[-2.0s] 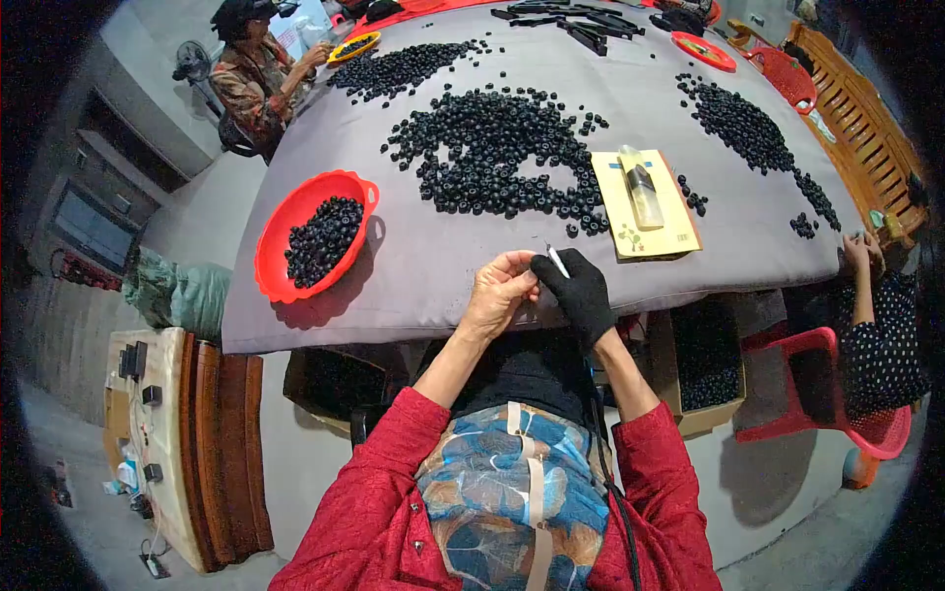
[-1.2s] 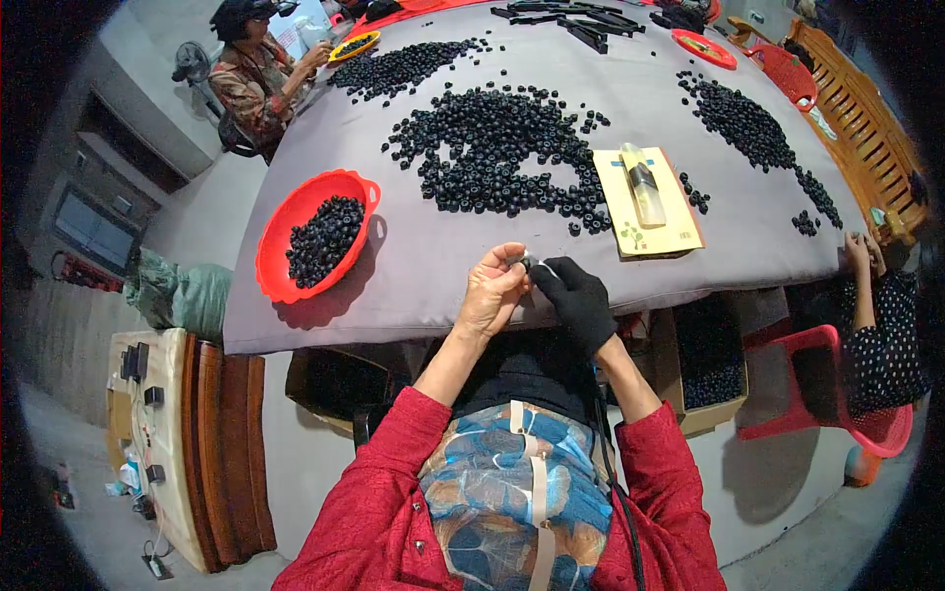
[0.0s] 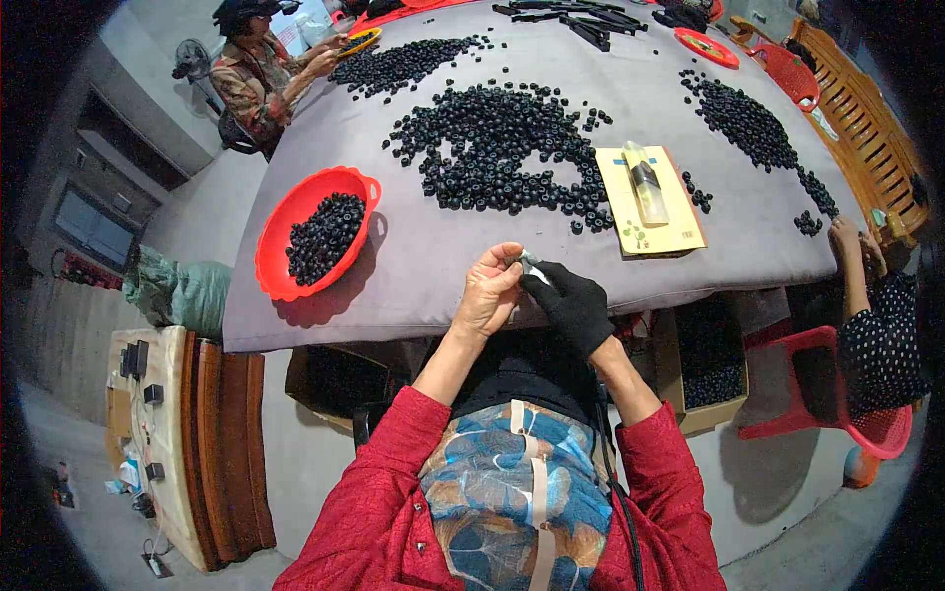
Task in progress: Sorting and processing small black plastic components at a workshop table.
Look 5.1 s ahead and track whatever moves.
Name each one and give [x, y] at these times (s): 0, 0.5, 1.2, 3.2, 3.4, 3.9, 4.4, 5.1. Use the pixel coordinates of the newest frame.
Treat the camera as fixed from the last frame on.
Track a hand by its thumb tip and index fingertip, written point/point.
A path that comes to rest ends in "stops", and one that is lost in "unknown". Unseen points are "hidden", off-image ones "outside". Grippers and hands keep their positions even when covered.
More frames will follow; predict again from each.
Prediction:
small white-handled trimming knife: [537, 273] [535, 273] [531, 269] [528, 261] [552, 254] [552, 258] [558, 262] [531, 270]
right hand: [533, 284]/[532, 266] [530, 294]/[526, 269] [534, 289]/[528, 265] [531, 284]/[534, 269] [544, 268]/[540, 253] [539, 272]/[532, 263] [543, 275]/[545, 265] [536, 284]/[535, 279]

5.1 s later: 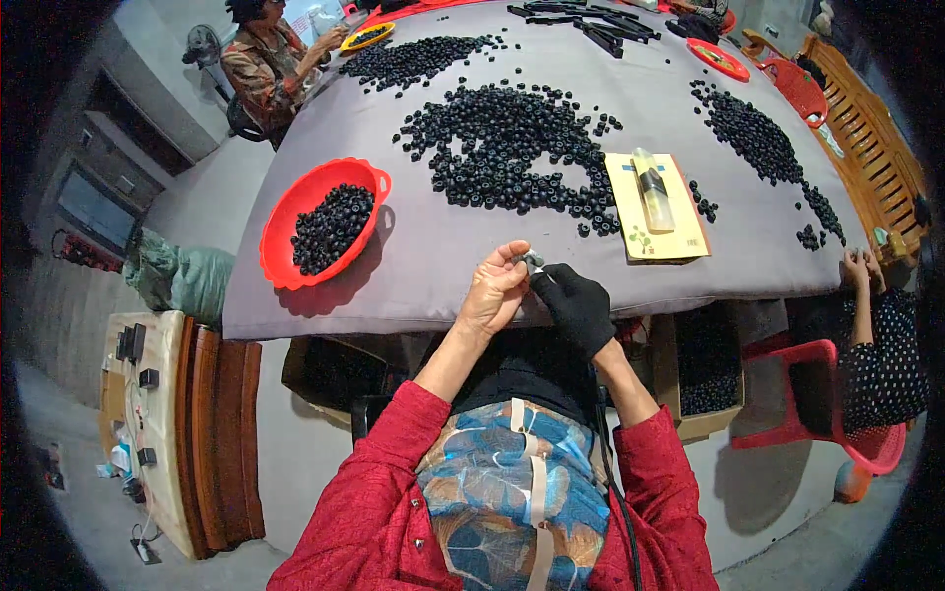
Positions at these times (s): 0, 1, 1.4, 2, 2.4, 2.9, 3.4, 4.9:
small white-handled trimming knife: [537, 270] [535, 266] [538, 266] [551, 257] [568, 264] [614, 252] [611, 249] [591, 257]
small black plastic cap: [529, 263] [529, 263] [529, 263] [527, 261] [448, 227] hidden hidden hidden
small black plastic cap: [583, 230] [583, 230] [583, 230] [583, 230] [583, 230] [583, 230] [589, 222] [569, 251]
left hand: [525, 264]/[525, 245] [524, 267]/[524, 247] [523, 267]/[524, 247] [524, 266]/[526, 248] [443, 233]/[440, 217] [422, 215]/[422, 203] [581, 230]/[589, 221] [561, 251]/[566, 240]
right hand: [542, 284]/[540, 279] [544, 292]/[535, 276] [553, 288]/[539, 272] [538, 271]/[540, 266] [552, 283]/[549, 266] [590, 251]/[595, 253] [585, 279]/[592, 242] [575, 262]/[574, 247]

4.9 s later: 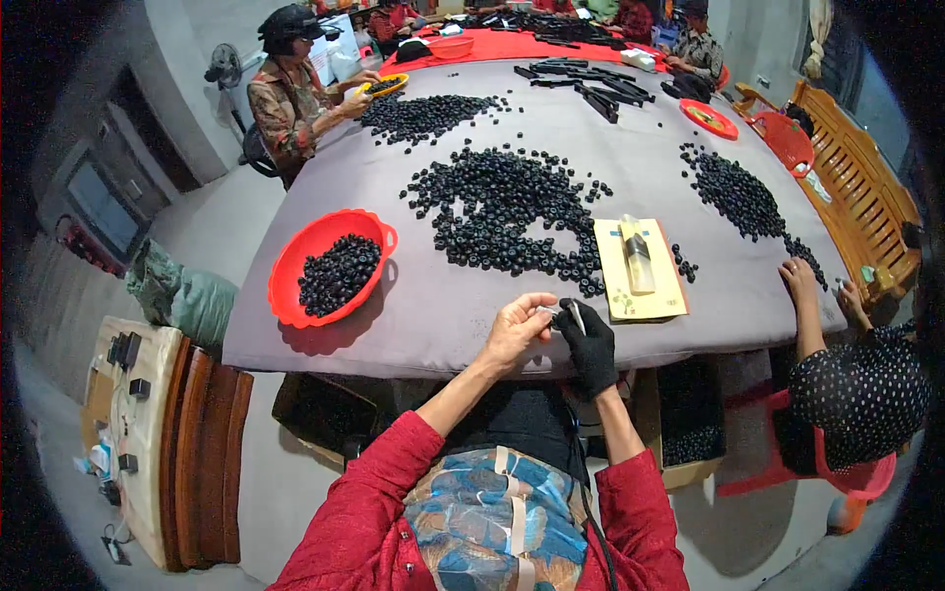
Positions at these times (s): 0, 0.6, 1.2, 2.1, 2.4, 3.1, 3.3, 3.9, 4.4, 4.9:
small white-handled trimming knife: [577, 316] [556, 325] [541, 325] [533, 330] [531, 327] [529, 323] stops
small black plastic cap: [557, 310] [543, 317] [521, 311] stops
left hand: [549, 310]/[555, 300] [535, 321]/[538, 312] [513, 311]/[515, 301] [517, 319]/[519, 306] stops
right hand: [562, 321]/[562, 307] [546, 331]/[551, 313] [537, 331]/[541, 321] [532, 338]/[531, 328] stops

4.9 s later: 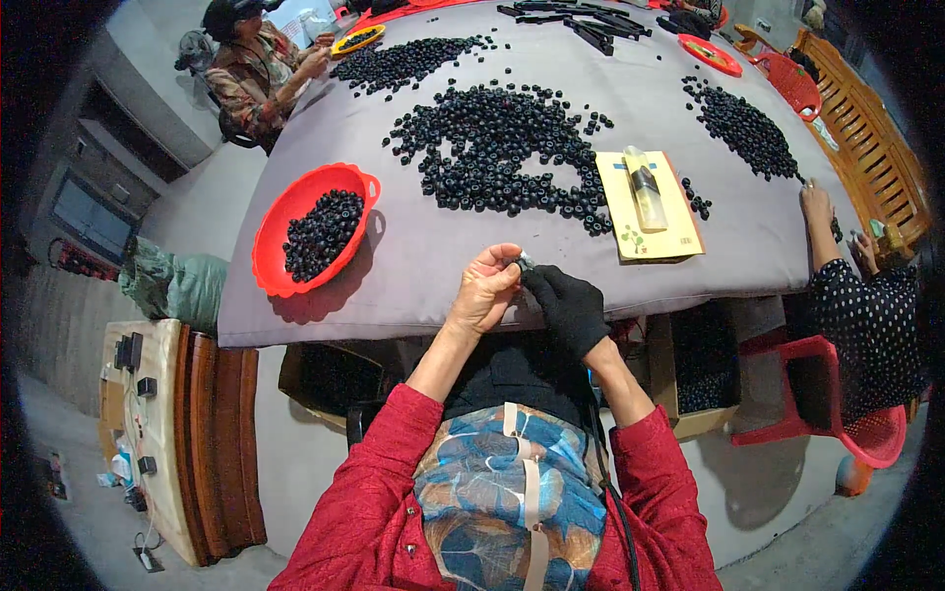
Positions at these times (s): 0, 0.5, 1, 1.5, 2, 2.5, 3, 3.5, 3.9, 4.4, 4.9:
small white-handled trimming knife: [527, 264] [526, 263] [525, 263] [531, 262] [548, 261] [531, 263] [534, 272] [527, 265] [527, 265] [526, 264] [559, 264]
right hand: [537, 290]/[527, 275] [533, 287]/[526, 274] [535, 291]/[525, 271] [543, 289]/[536, 257] [532, 276]/[536, 264] [538, 285]/[533, 270] [534, 286]/[531, 278] [541, 293]/[528, 273] [538, 292]/[528, 278] [538, 291]/[527, 273] [548, 282]/[535, 264]

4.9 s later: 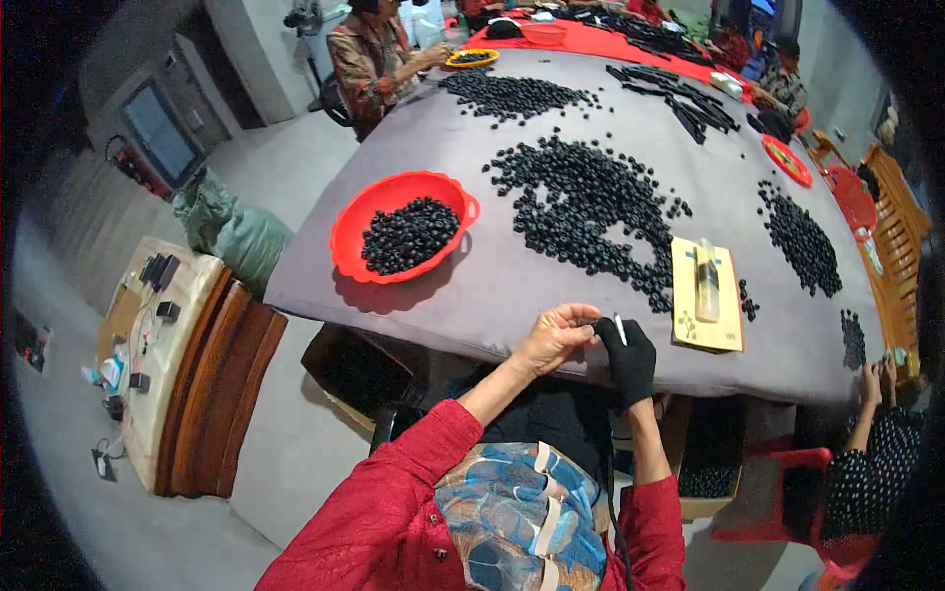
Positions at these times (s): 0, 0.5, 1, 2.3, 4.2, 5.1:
small white-handled trimming knife: [620, 329] [621, 332] [685, 329] [632, 333] stops
small black plastic cap: hidden hidden [673, 314] [618, 324] [598, 321] [600, 325]
left hand: [590, 330]/[596, 313] [432, 226]/[430, 217] [582, 289]/[586, 281] [615, 317]/[614, 316] [591, 319]/[597, 308] [590, 324]/[595, 314]
right hand: [605, 342]/[599, 324] [605, 332]/[612, 332] [669, 322]/[672, 323] [617, 334]/[621, 322] [611, 331]/[614, 318] [610, 337]/[609, 328]

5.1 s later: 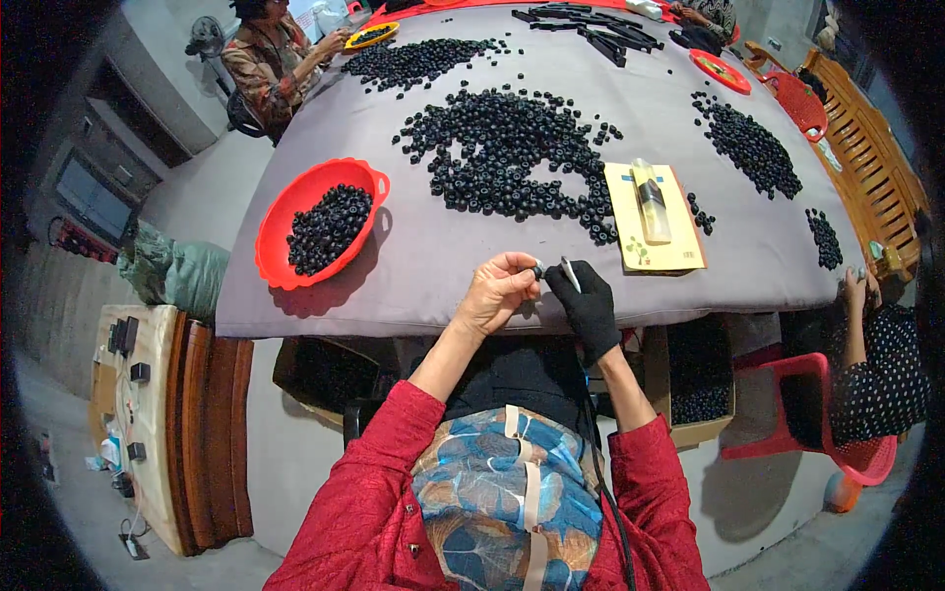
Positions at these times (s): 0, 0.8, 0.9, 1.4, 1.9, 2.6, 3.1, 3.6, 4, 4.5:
small white-handled trimming knife: [570, 273] [547, 278] [542, 279] stops
right hand: [554, 282]/[551, 273] [539, 291]/[541, 277] stops

